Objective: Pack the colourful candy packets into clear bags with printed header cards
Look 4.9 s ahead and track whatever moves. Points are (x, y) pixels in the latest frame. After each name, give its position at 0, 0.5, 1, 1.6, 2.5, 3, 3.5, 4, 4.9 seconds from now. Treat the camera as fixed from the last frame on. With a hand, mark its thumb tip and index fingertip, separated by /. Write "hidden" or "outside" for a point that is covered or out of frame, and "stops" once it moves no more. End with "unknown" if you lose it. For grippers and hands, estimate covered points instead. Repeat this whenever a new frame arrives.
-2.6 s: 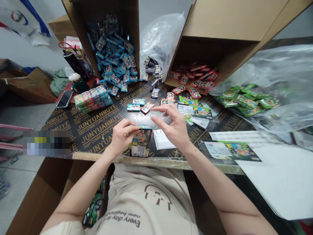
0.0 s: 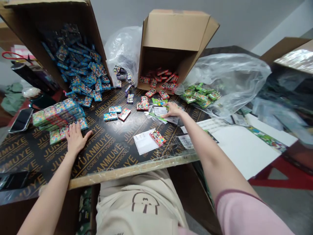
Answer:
clear bag with header card: (164, 112) (141, 126) (126, 165) (121, 164) (121, 168) (120, 164) (121, 145) (122, 145) (117, 153)
left hand: (90, 130)/(78, 122) (102, 129)/(110, 129) (112, 149)/(135, 151) (123, 164)/(129, 148) (126, 170)/(131, 159) (120, 155)/(119, 163) (123, 160)/(120, 154) (119, 153)/(119, 149) (108, 141)/(111, 134)
right hand: (163, 118)/(165, 106) (144, 119)/(142, 119) (119, 153)/(124, 141) (123, 149)/(130, 131) (122, 165)/(121, 151) (121, 145)/(123, 141) (122, 154)/(121, 144) (124, 143)/(124, 136) (123, 134)/(120, 133)

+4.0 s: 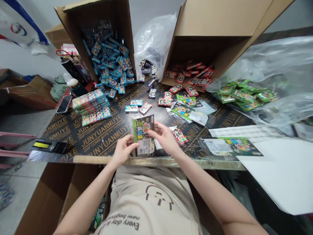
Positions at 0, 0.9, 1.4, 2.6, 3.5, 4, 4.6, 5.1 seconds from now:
clear bag with header card: (144, 135) (140, 140) (141, 143) (114, 139) (112, 139) (117, 136) (119, 135) (125, 138)
blue candy packet: (132, 109) (132, 109) (132, 109) (131, 109) (139, 132) (141, 133) (143, 135) (144, 136)
left hand: (140, 143)/(140, 139) (132, 129)/(135, 123) (137, 134)/(136, 131) (98, 135)/(92, 133) (128, 147)/(127, 129) (126, 143)/(124, 121) (127, 143)/(123, 118) (131, 147)/(129, 122)
right hand: (146, 133)/(146, 128) (146, 125)/(143, 123) (147, 133)/(146, 130) (131, 115)/(131, 104) (140, 142)/(138, 124) (142, 142)/(140, 123) (146, 144)/(141, 122) (145, 146)/(138, 125)

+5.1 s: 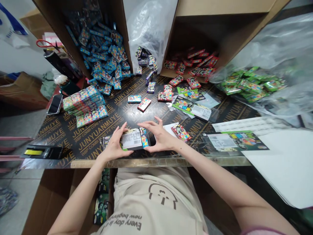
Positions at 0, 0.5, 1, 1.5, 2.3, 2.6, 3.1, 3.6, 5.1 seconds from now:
clear bag with header card: (123, 140) (126, 129) (126, 130) (118, 136) (119, 137) (120, 138) (120, 139) (120, 140) (119, 135)
purple candy packet: (151, 87) (151, 87) (150, 89) (147, 124) (142, 135) (144, 135) (144, 137) (144, 139) hidden
left hand: (131, 149)/(126, 122) (135, 136)/(126, 113) (134, 138)/(135, 120) (126, 142)/(129, 126) (130, 144)/(125, 120) (130, 145)/(125, 120) (131, 148)/(127, 122) (130, 149)/(128, 125) (131, 143)/(121, 119)
right hand: (146, 147)/(137, 125) (142, 127)/(137, 114) (150, 93)/(149, 88) (146, 118)/(145, 111) (146, 142)/(136, 125) (150, 143)/(137, 126) (150, 145)/(135, 127) (147, 146)/(135, 130) (139, 120)/(138, 109)

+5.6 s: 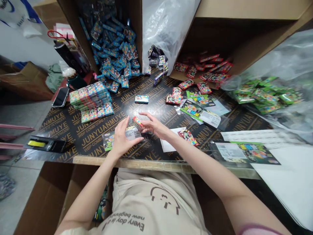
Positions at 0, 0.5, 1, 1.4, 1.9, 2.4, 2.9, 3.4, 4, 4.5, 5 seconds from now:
clear bag with header card: (122, 137) (120, 140) (123, 139) (123, 138) (128, 139) (128, 139) (128, 139) (132, 140) (130, 141) (132, 140) (147, 135)
red candy packet: (139, 123) (142, 137) (153, 130) (149, 144) (152, 138) hidden hidden hidden hidden hidden hidden
green candy packet: hidden hidden hidden hidden hidden hidden (227, 100) (184, 128) (159, 137) (156, 140) (144, 117)
green candy packet: hidden hidden hidden hidden hidden hidden (237, 116) (220, 146) stops
left hand: (141, 137)/(130, 117) (139, 132)/(145, 131) (136, 145)/(133, 124) (135, 147)/(133, 121) (139, 147)/(133, 120) (143, 141)/(139, 123) (143, 142)/(139, 124) (153, 140)/(147, 125) (148, 137)/(147, 135) (138, 149)/(139, 124) (140, 131)/(138, 126)
right hand: (140, 122)/(138, 114) (144, 153)/(144, 121) (150, 140)/(151, 119) (151, 153)/(142, 131) (147, 149)/(146, 125) (202, 105)/(218, 90) (229, 105)/(234, 99) (192, 125)/(182, 118) (157, 146)/(158, 126) (153, 154)/(149, 129) (154, 109)/(152, 112)

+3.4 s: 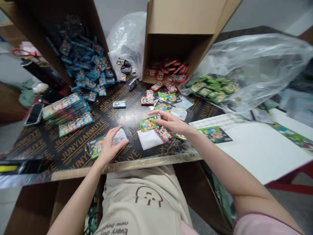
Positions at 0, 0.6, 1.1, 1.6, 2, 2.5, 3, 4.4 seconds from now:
clear bag with header card: (108, 143) (105, 144) (110, 143) (117, 135) (118, 143) (118, 142) (120, 144) (122, 145)
green candy packet: (149, 123) (130, 135) (129, 139) (114, 119) hidden hidden hidden hidden
left hand: (127, 139)/(122, 127) (121, 137)/(123, 136) (118, 151)/(115, 127) (113, 132)/(113, 128) (106, 127)/(111, 128) (113, 126)/(112, 124) (116, 131)/(115, 131) (118, 133)/(123, 132)
right hand: (154, 120)/(148, 116) (131, 144)/(127, 125) (128, 152)/(122, 130) (119, 111)/(121, 114) (124, 118)/(126, 113) (122, 122)/(123, 121) (123, 126)/(124, 127) (145, 128)/(144, 127)

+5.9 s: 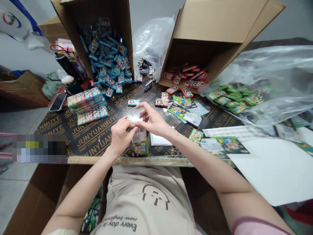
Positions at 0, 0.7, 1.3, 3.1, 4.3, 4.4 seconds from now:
clear bag with header card: (139, 138) (121, 137) (131, 137) (132, 139) (93, 114) (93, 114)
left hand: (139, 126)/(138, 129) (128, 153)/(138, 139) (131, 125)/(129, 122) (132, 137)/(130, 131) (130, 134)/(127, 126) (130, 135)/(127, 127)
right hand: (136, 124)/(135, 111) (160, 129)/(159, 130) (156, 120)/(159, 116) (137, 119)/(136, 114) (178, 112)/(178, 98) (181, 118)/(179, 103)

